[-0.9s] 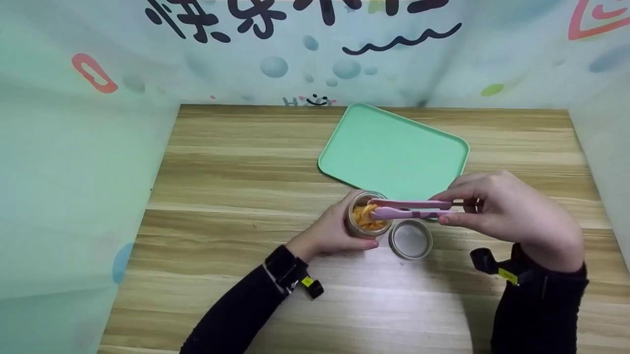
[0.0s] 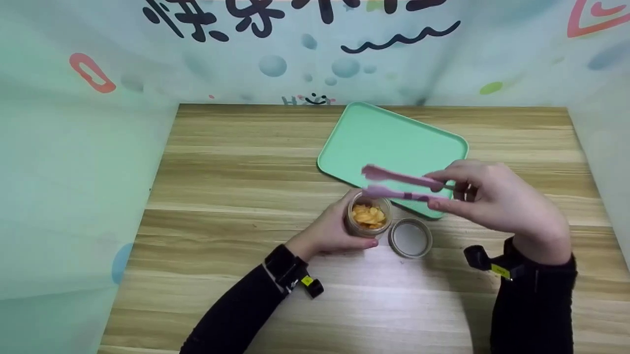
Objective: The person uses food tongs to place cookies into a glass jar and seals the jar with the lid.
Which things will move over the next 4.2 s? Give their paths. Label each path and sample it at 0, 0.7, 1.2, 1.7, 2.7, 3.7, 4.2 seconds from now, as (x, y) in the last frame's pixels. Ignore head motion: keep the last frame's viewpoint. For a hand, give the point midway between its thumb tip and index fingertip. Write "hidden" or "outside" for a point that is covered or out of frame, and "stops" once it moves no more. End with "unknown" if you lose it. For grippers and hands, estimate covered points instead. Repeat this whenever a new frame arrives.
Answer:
pink-tipped food tongs: (419, 189) (481, 136) (487, 146) stops
round silver jar lid: (411, 238) (411, 238) (411, 238) (411, 238) (407, 239) (407, 193) (390, 199)
right hand: (427, 188) (474, 130) (483, 136) (480, 128) (394, 235) (399, 186) (385, 194)

